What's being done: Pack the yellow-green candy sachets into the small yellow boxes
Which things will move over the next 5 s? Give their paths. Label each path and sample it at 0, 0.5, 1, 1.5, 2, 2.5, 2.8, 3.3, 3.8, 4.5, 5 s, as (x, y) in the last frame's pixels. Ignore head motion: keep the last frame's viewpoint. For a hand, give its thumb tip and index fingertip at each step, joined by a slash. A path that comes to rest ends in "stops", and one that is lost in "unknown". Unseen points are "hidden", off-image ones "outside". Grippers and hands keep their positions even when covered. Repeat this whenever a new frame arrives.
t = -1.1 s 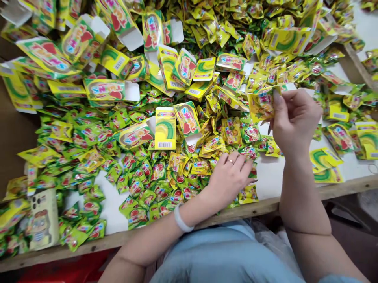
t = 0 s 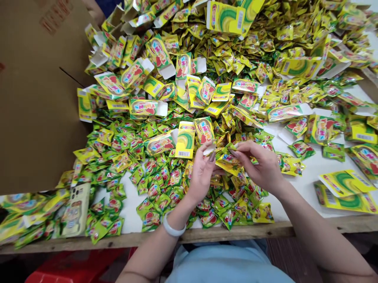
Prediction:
small yellow candy box: (205, 131) (205, 131) (205, 131) (206, 137) (213, 149) (204, 155) (205, 153) (211, 187) (216, 175) (219, 180) (215, 173)
bunch of yellow candy sachets: (227, 158) (225, 161) (230, 153) (242, 152) (234, 156) (224, 162) (228, 160) (234, 192) (254, 160) (229, 172) hidden
left hand: (216, 156)/(217, 149) (232, 175)/(222, 145) (216, 158)/(212, 132) (198, 137)/(207, 125) (203, 159)/(217, 139) (199, 150)/(198, 134) (198, 154)/(197, 135) (211, 226)/(229, 193) (233, 192)/(234, 178) (233, 197)/(236, 170) (230, 190)/(231, 164)
right hand: (236, 155)/(233, 158) (227, 166)/(231, 166) (229, 157)/(231, 156) (239, 153)/(240, 149) (231, 154)/(230, 151) (220, 160)/(224, 159) (225, 157)/(230, 154) (228, 194)/(224, 199) (246, 162)/(247, 157) (233, 182)/(228, 175) (227, 179)/(219, 178)

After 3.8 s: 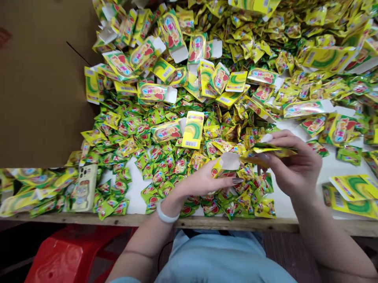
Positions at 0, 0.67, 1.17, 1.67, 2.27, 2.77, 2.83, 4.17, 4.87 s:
small yellow candy box: (223, 167) (224, 171) (222, 165) (258, 151) hidden hidden hidden hidden hidden
bunch of yellow candy sachets: (269, 153) (237, 165) hidden hidden hidden hidden hidden hidden hidden
small yellow candy box: (193, 130) (193, 130) (193, 130) (193, 130) (193, 130) (193, 130) (193, 130) (185, 130) (207, 158)
bunch of yellow-green candy sachets: hidden hidden hidden hidden (259, 183) (236, 167) (235, 161) (243, 129) (220, 153)
left hand: (240, 185)/(241, 171) (238, 189)/(243, 164) (237, 182)/(238, 157) (233, 176)/(232, 140) (243, 177)/(255, 177) (237, 166)/(230, 162) (235, 166)/(230, 161) (188, 141)/(188, 127) (215, 183)/(214, 177)
right hand: (259, 155)/(261, 150) (241, 174)/(236, 167) (235, 172)/(226, 170) (278, 152)/(276, 149) (266, 194)/(271, 194) (245, 174)/(248, 176) (245, 166)/(248, 171) (233, 134)/(238, 132) (223, 160)/(216, 161)

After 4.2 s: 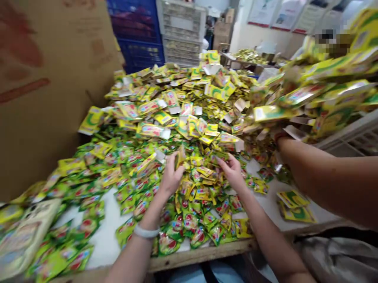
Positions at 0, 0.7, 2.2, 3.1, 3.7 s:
small yellow candy box: (180, 158) (196, 179) (199, 182) hidden hidden
bunch of yellow-green candy sachets: (220, 156) (207, 172) hidden hidden hidden
left hand: (182, 166)/(182, 156) (204, 198)/(202, 194) (205, 202)/(204, 195) (215, 194)/(218, 184) (189, 139)/(197, 146)
right hand: (215, 158)/(217, 159) (209, 177)/(204, 179) (208, 184)/(201, 188) (223, 186)/(220, 187) (215, 130)/(213, 135)

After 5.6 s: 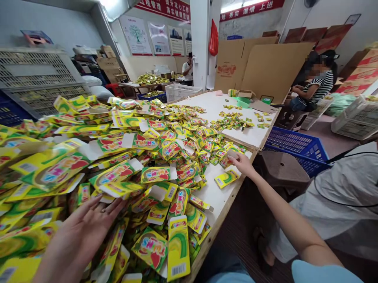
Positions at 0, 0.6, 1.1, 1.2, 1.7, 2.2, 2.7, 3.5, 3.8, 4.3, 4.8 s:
flat yellow candy box: (227, 178) (227, 180) (228, 164) (232, 142) hidden hidden hidden hidden hidden hidden hidden
bunch of yellow candy sachets: hidden hidden hidden hidden (214, 179) (214, 182) (175, 254) outside outside (183, 256) (181, 246)
small yellow candy box: hidden hidden (155, 226) (155, 226) (155, 226) (155, 226) (155, 226) (155, 226) (155, 226) (146, 259) outside
left hand: (103, 200)/(108, 189) (111, 238)/(119, 219) (90, 268)/(108, 248) (88, 270)/(99, 256) outside outside outside outside/(158, 276) outside/(168, 279) outside/(150, 251) outside/(125, 256)

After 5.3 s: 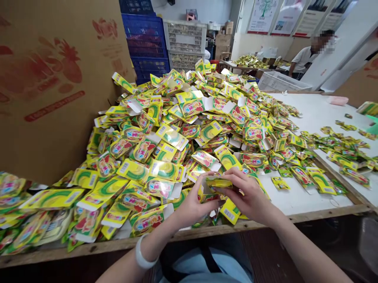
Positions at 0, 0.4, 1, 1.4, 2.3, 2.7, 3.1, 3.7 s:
bunch of yellow candy sachets: (220, 183) (218, 197) hidden hidden hidden hidden hidden hidden
small yellow candy box: (208, 189) (210, 203) (231, 231) (271, 207) hidden hidden hidden hidden
bunch of green candy sachets: hidden hidden hidden hidden hidden (215, 195) (213, 188) (213, 189)
left hand: (224, 204)/(218, 180) (223, 221)/(222, 180) (229, 245)/(226, 202) (197, 218)/(198, 214) (197, 204)/(203, 195) (196, 190)/(203, 186) (206, 186)/(208, 181) (212, 190)/(213, 192)
right hand: (221, 187)/(214, 184) (221, 204)/(211, 203) (252, 220)/(248, 224) (259, 199)/(254, 194) (222, 207)/(222, 209) (221, 204)/(220, 197) (218, 189)/(214, 185) (213, 193)/(217, 189)

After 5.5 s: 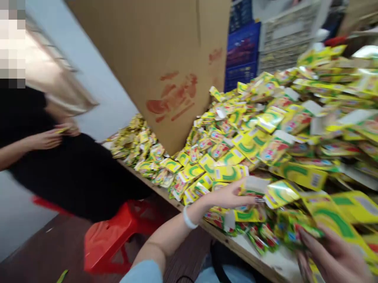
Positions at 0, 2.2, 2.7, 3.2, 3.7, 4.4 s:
bunch of yellow-green candy sachets: hidden hidden (304, 223) (286, 211) (285, 233) (280, 222)
left hand: (265, 201)/(269, 192) (261, 214)/(273, 212) (274, 196)/(279, 199) (284, 218)/(286, 210) (293, 203)/(297, 184) (268, 236)/(293, 201)

